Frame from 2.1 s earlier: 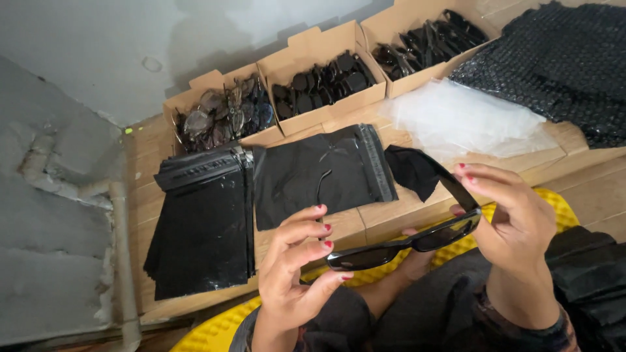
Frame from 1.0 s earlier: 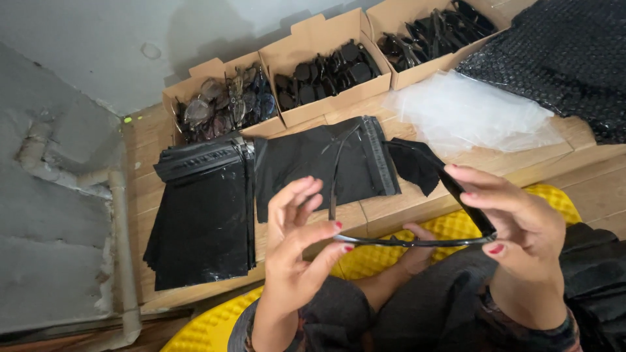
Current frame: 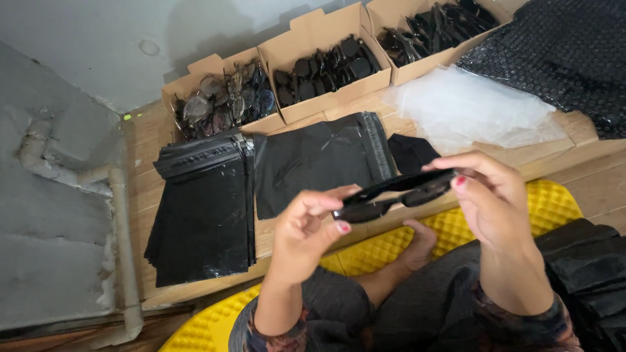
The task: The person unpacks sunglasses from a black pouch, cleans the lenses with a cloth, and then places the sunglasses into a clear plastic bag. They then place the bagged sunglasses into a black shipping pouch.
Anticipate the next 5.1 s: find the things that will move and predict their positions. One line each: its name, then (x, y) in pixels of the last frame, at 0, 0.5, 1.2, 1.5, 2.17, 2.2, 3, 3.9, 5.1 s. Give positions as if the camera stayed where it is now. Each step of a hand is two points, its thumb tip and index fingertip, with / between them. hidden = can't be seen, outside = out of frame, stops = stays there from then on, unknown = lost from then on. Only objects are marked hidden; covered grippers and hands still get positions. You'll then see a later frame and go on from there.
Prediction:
black sunglasses: (395, 198) (380, 174) (348, 184) (345, 183) (352, 192) (355, 192) (354, 191) (369, 193) (319, 168)
black cleaning cloth: (413, 154) (413, 154) (404, 159) (396, 156) (322, 222) (321, 225) (326, 231) (327, 229) (385, 133)
left hand: (347, 224)/(340, 206) (353, 222)/(338, 163) (344, 182)/(347, 169) (352, 184)/(342, 176) (358, 200)/(347, 191) (361, 200)/(349, 191) (349, 201)/(349, 191) (348, 212)/(332, 194) (321, 172)/(313, 161)
right hand: (451, 180)/(438, 162) (427, 156)/(412, 145) (414, 156)/(413, 152) (426, 158)/(419, 153) (358, 276)/(341, 225) (357, 277)/(339, 228) (341, 282)/(331, 232) (347, 299)/(331, 234) (411, 143)/(414, 123)

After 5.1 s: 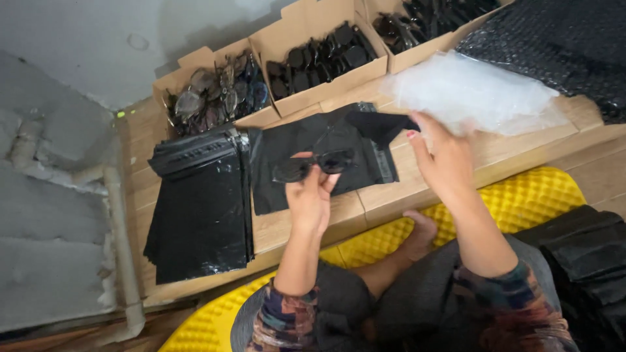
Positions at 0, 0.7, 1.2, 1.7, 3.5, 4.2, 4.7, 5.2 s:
black sunglasses: (314, 164) (340, 165) (364, 154) (357, 150) stops
clear plastic bag: hidden hidden hidden hidden (456, 111) (287, 172) stops
left hand: (317, 168)/(308, 156) (339, 175)/(310, 150) (352, 177)/(341, 153) (470, 141)/(466, 122) (446, 89)/(438, 87) (270, 179)/(229, 160) (306, 181)/(300, 181) (328, 189)/(321, 191)
right hand: (409, 136)/(411, 115) (380, 161)/(376, 148) (403, 148)/(398, 138) (498, 115)/(509, 94) (492, 117)/(477, 116) (383, 165)/(374, 141) (394, 146)/(389, 135) (391, 153)/(389, 149)

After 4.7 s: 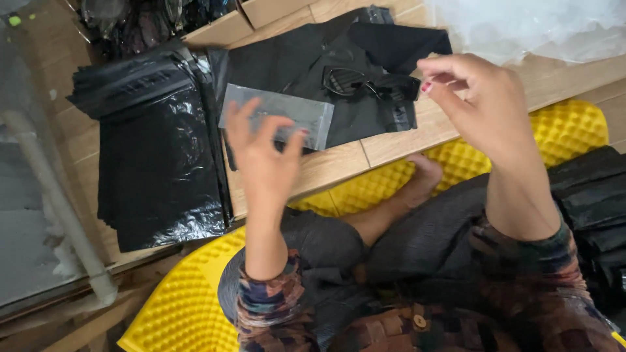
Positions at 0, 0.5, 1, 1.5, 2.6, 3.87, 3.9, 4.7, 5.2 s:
black sunglasses: (370, 85) (370, 86) (372, 92) (386, 104) (366, 105) (316, 115) (314, 113) (303, 116) (311, 119)
clear plastic bag: (277, 116) (276, 112) (276, 111) (270, 112) (269, 102) (285, 97) (282, 97) (288, 106) (302, 112)
left hand: (299, 130)/(291, 130) (328, 139)/(319, 141) (320, 135)/(315, 136) (305, 132)/(311, 134) (307, 124)/(310, 120) (360, 141)/(365, 138) (364, 142)/(368, 139) (321, 118)/(310, 106) (352, 126)/(328, 106)
right hand: (427, 83)/(421, 64) (417, 90)/(413, 83) (415, 97)/(414, 93) (440, 89)/(435, 85) (412, 92)/(413, 90) (363, 128)/(363, 79) (362, 127)/(362, 80) (365, 148)/(356, 96) (364, 145)/(355, 120)

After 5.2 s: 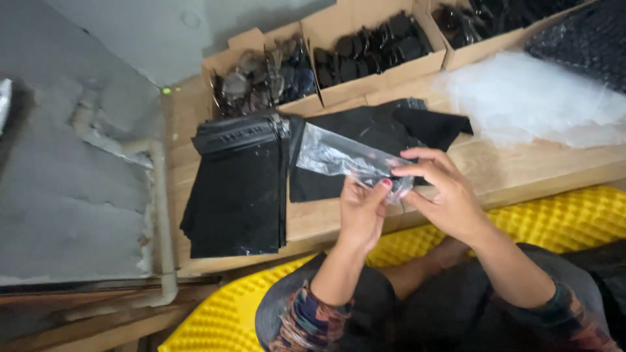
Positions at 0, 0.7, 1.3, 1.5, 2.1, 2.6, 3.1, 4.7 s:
black sunglasses: (360, 169) (362, 180) (418, 172) (421, 181) (418, 182) (418, 169) (416, 172) (369, 160)
clear plastic bag: (354, 163) (351, 176) (412, 166) (415, 174) (416, 175) (416, 163) (416, 166) (371, 158)
left hand: (390, 178)/(373, 163) (400, 185)/(377, 174) (372, 178)/(375, 164) (377, 177)/(386, 169) (367, 173)/(379, 174) (385, 186)/(355, 144) (385, 199)/(379, 159) (549, 176)/(563, 158)
right hand: (400, 191)/(394, 171) (408, 169)/(407, 165) (472, 137)/(472, 136) (471, 141)/(472, 137) (463, 140)/(459, 151) (470, 131)/(467, 144) (467, 130)/(462, 144) (578, 122)/(573, 110)

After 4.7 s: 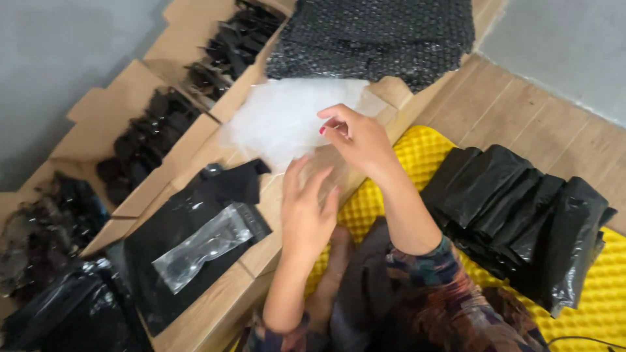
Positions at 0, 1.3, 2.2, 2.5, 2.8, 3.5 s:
black sunglasses: (202, 250) (202, 250) (202, 250) (202, 250) (223, 230) (222, 188)
clear plastic bag: (202, 248) (202, 248) (202, 248) (202, 248) (221, 229) (216, 184)
black bubble wrap sheet: hidden hidden (181, 344) (160, 305) (170, 293) (170, 278)
left hand: (331, 189)/(329, 170) (345, 84)/(307, 69) (161, 342)/(140, 306) (130, 330)/(98, 309) (139, 318)/(111, 300) (129, 300)/(117, 289)
right hand: (326, 131)/(320, 120) (407, 71)/(398, 66) outside (197, 322)/(189, 314) (218, 219)/(218, 207) (233, 179)/(250, 166)

